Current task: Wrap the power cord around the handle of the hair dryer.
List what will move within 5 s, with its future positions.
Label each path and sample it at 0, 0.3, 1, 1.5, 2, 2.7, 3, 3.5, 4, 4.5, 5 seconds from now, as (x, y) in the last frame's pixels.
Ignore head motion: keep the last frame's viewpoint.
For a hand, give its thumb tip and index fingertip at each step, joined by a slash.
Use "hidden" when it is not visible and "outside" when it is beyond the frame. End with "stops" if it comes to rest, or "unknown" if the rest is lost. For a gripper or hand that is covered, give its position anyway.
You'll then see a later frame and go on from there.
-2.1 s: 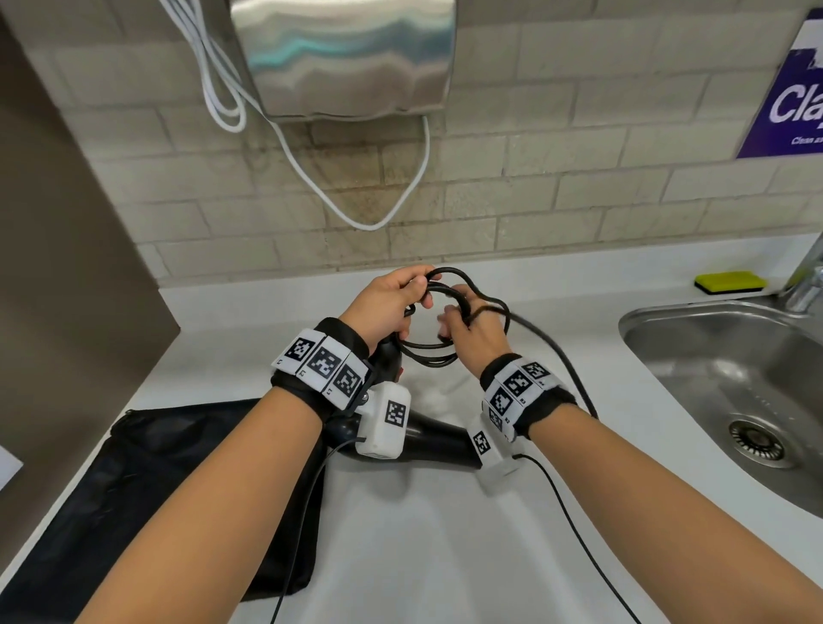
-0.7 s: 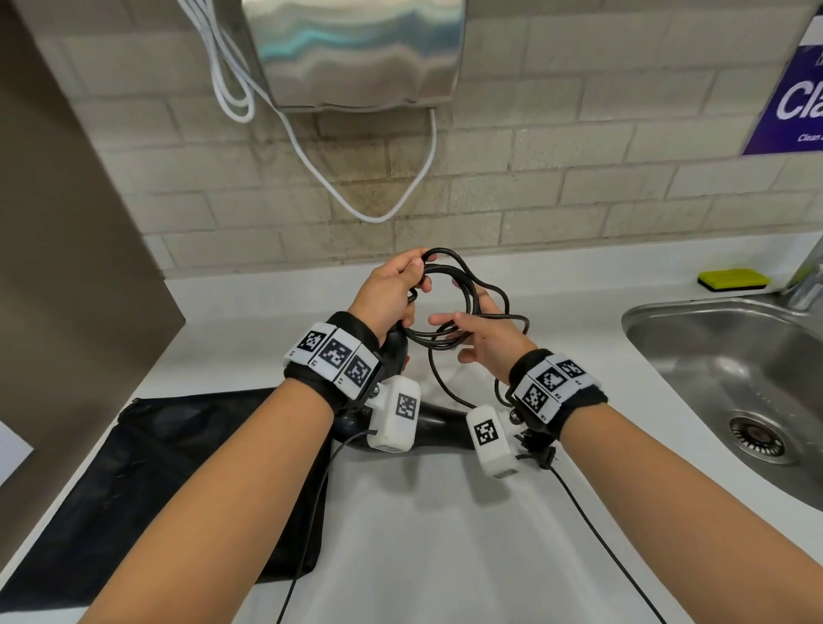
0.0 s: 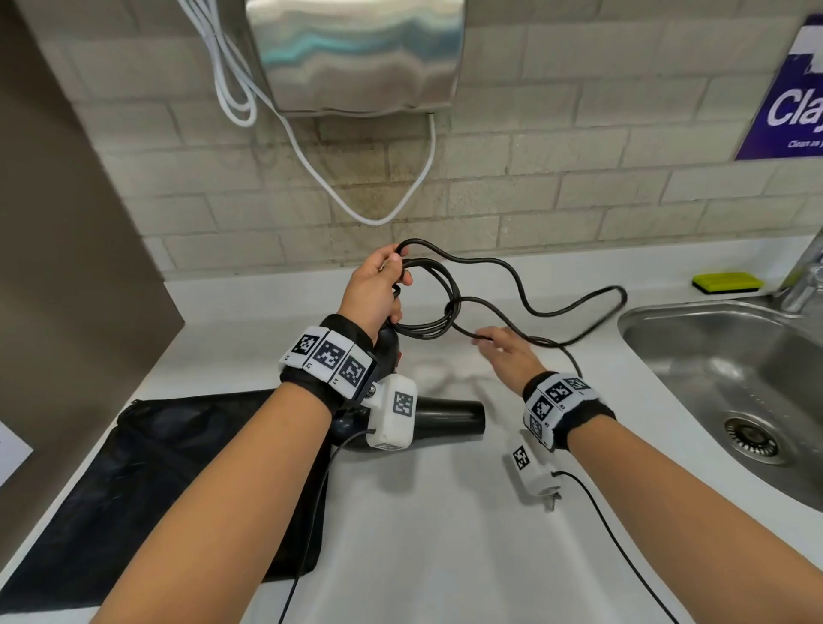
black hair dryer: (409, 417) (410, 416) (415, 422) (409, 426) (409, 431) (410, 438) (403, 423) (415, 425) stops
black power cord: (455, 305) (457, 313) (461, 319) (453, 321) (459, 325) (459, 325) (447, 319) (459, 320) (458, 313) (459, 312) (447, 320)
left hand: (394, 256)/(411, 251) (395, 256)/(413, 255) (406, 257)/(427, 258) (412, 265)/(429, 261) (413, 271)/(430, 261) (410, 271)/(429, 265) (386, 263)/(403, 262) (410, 262)/(426, 262) stops
right hand: (478, 346)/(470, 343) (512, 350)/(503, 360) (440, 336)/(441, 325) (446, 314)/(438, 286) (461, 319)/(445, 308) (532, 334)/(526, 325) (529, 375)/(534, 375) (436, 345)/(427, 322) (517, 327)/(505, 331) (482, 294)/(470, 284) (442, 310)/(450, 306)

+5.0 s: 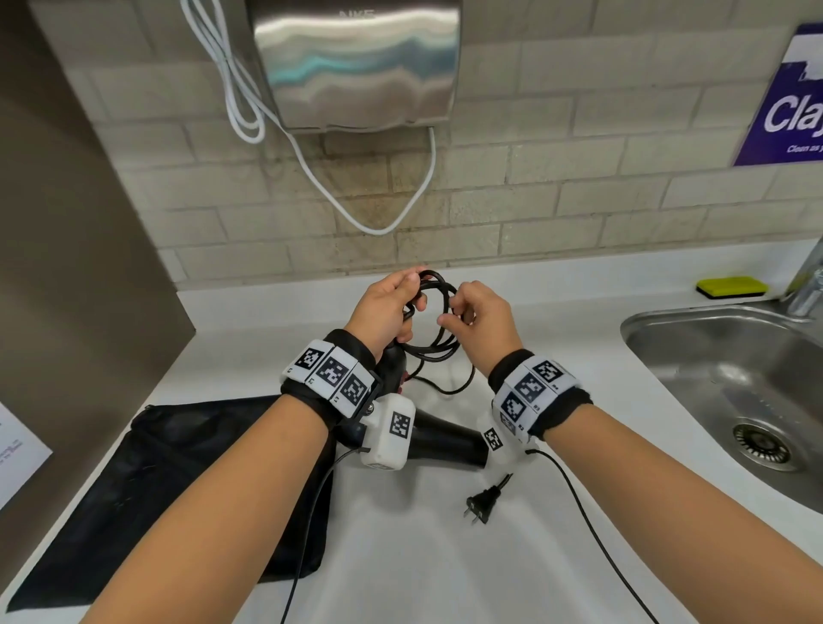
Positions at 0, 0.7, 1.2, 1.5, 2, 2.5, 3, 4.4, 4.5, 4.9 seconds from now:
black power cord: (446, 324) (442, 340) (444, 348) (455, 342) (459, 344) (458, 339) (448, 341) (475, 337) stops
left hand: (412, 273)/(430, 273) (428, 274)/(432, 284) (430, 291)/(435, 296) (420, 281)/(428, 293) (430, 293)/(439, 301) (434, 293)/(432, 302) (439, 299)/(445, 304) (435, 281)/(435, 285) stops
right hand: (442, 316)/(448, 311) (426, 301)/(441, 301) (433, 316)/(434, 320) (463, 284)/(456, 303) (465, 303)/(460, 325) (458, 264)/(459, 285) (430, 257)/(427, 279) (488, 450)/(488, 455) (504, 489)/(501, 474) (509, 491)/(505, 482)

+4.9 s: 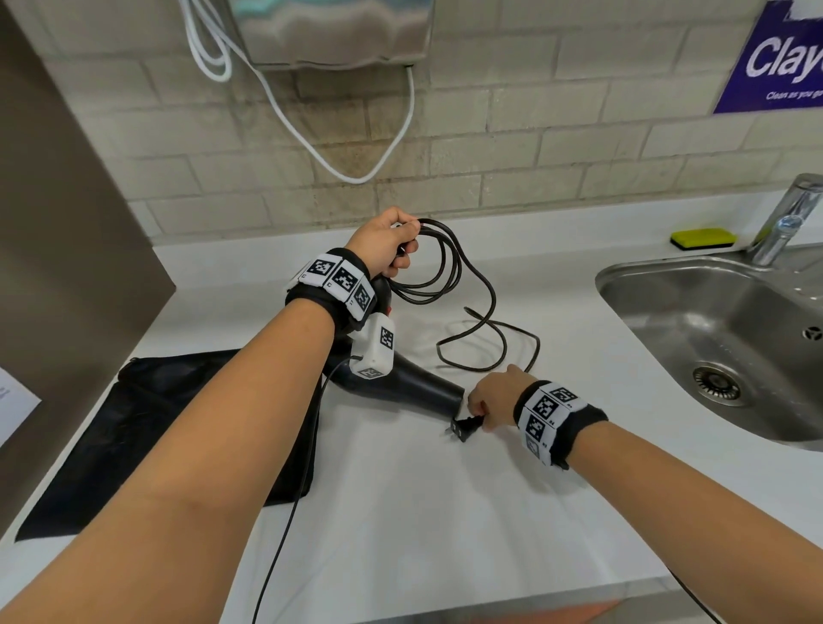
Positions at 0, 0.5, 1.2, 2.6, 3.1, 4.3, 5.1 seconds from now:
black power cord: (451, 283) (445, 280) (432, 266) (443, 284) (436, 272) stops
left hand: (414, 226)/(413, 229) (415, 227)/(413, 230) (419, 226)/(416, 232) (414, 229)/(424, 235) (397, 221)/(412, 215) (396, 218)/(416, 210) (398, 225)/(416, 218)
right hand: (483, 424)/(480, 417) (445, 304)/(456, 318) (435, 243)/(430, 247) (466, 231)/(458, 235) (497, 308)/(492, 304) (436, 292)/(418, 255) (466, 261)/(462, 272)

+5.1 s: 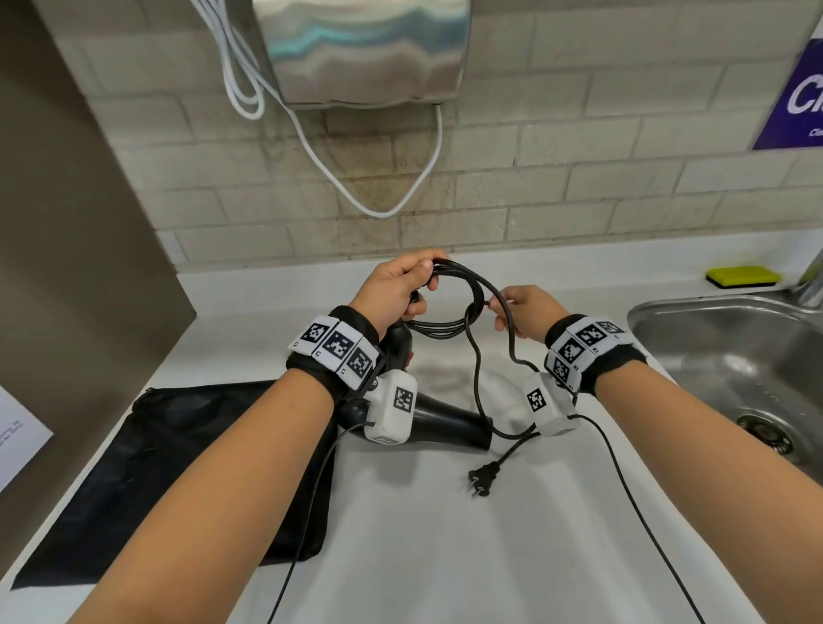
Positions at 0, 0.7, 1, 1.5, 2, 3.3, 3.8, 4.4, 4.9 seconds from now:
black power cord: (469, 315) (470, 313) (466, 316) (465, 321) (462, 309) (459, 306) (446, 316) (447, 332) (441, 336)
left hand: (426, 264)/(445, 257) (424, 262)/(438, 254) (424, 261)/(440, 254) (425, 259)/(443, 254) (420, 258)/(441, 258) (419, 255)/(439, 251) (425, 254)/(441, 264) (448, 269)/(440, 284) (437, 297)/(443, 293)
right hand: (495, 300)/(490, 312) (532, 319)/(531, 327) (478, 318)/(464, 287) (461, 342)/(436, 333) (506, 315)/(501, 319) (473, 254)/(458, 252) (458, 285)/(443, 262) (442, 300)/(455, 297) (442, 311)/(433, 312)

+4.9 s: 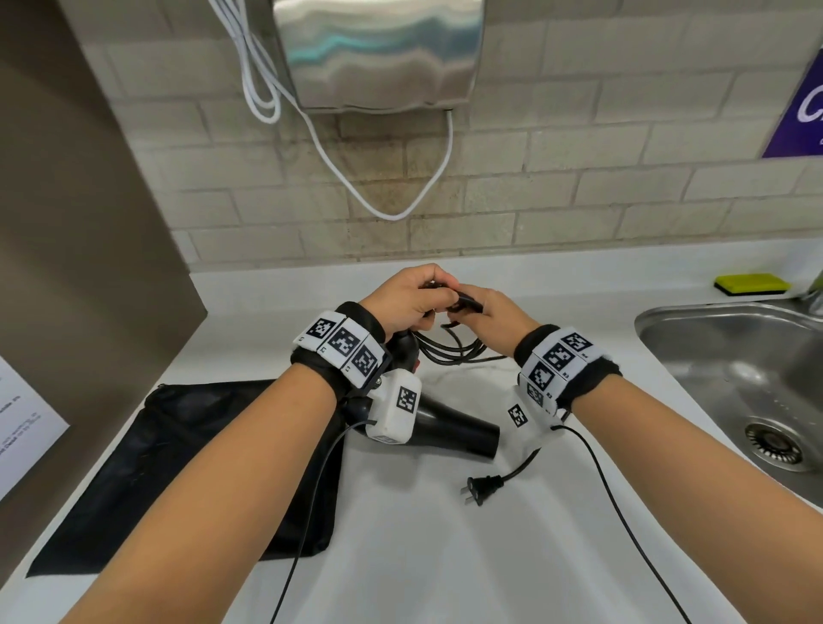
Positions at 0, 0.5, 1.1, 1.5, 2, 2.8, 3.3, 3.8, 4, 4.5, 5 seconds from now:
black power cord: (450, 337) (460, 329) (461, 331) (466, 314) (465, 312) (485, 323) (485, 318) (466, 311) (462, 311) (481, 322) (478, 317)
left hand: (447, 298)/(453, 294) (443, 294)/(444, 288) (464, 290)/(464, 298) (448, 265)/(460, 275) (451, 264)/(455, 274) (454, 269)/(453, 279) (454, 267)/(452, 279) (455, 268)/(465, 277) (457, 265)/(467, 272) (463, 276)/(475, 282) (451, 267)/(464, 270)
right hand: (452, 312)/(442, 313) (473, 300)/(472, 317) (456, 261)/(452, 270) (480, 278)/(471, 271) (490, 307)/(479, 267) (525, 484)/(519, 470) (490, 428)/(495, 430) (491, 302)/(490, 289) (478, 291)/(480, 282) (501, 243)/(483, 234) (535, 261)/(555, 247)

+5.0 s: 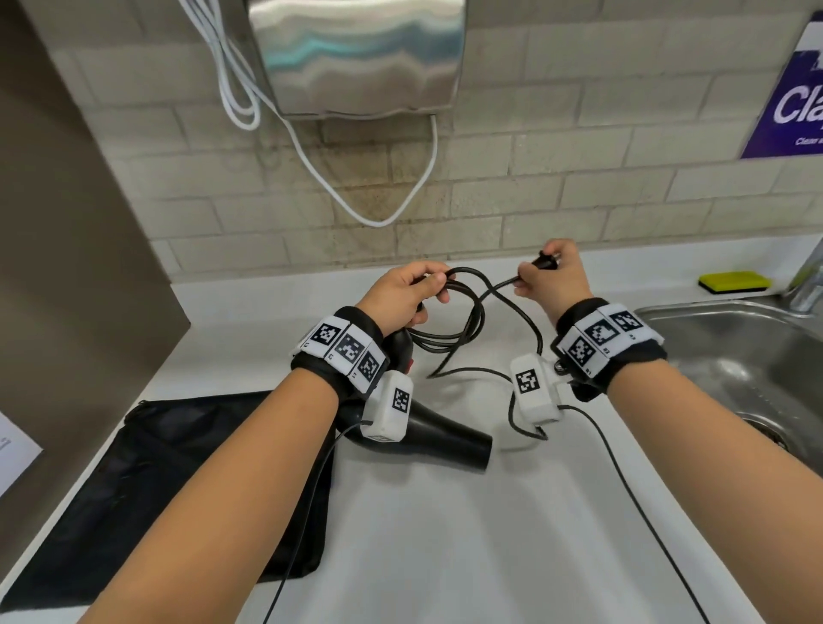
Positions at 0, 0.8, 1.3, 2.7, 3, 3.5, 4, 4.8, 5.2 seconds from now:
black hair dryer: (411, 427) (411, 421) (396, 418) (401, 419) (409, 423) (410, 420) (403, 416) (403, 413) (409, 422)
black power cord: (467, 324) (462, 323) (446, 317) (445, 324) (454, 323) (455, 318) (445, 319) (438, 313) (450, 313)
left hand: (438, 275)/(451, 277) (421, 270)/(438, 264) (395, 267)/(411, 258) (402, 266)/(421, 258) (422, 271)/(440, 265) (406, 263)/(425, 264) (397, 263)/(415, 262) (389, 257)/(408, 260) (417, 265)/(434, 274)
right hand: (523, 266)/(542, 252) (476, 341)/(449, 321) (509, 324)/(500, 333) (491, 376)/(501, 348) (462, 339)/(446, 318) (514, 378)/(515, 381) (476, 346)/(468, 341) (452, 311)/(455, 302) (453, 302)/(485, 258)

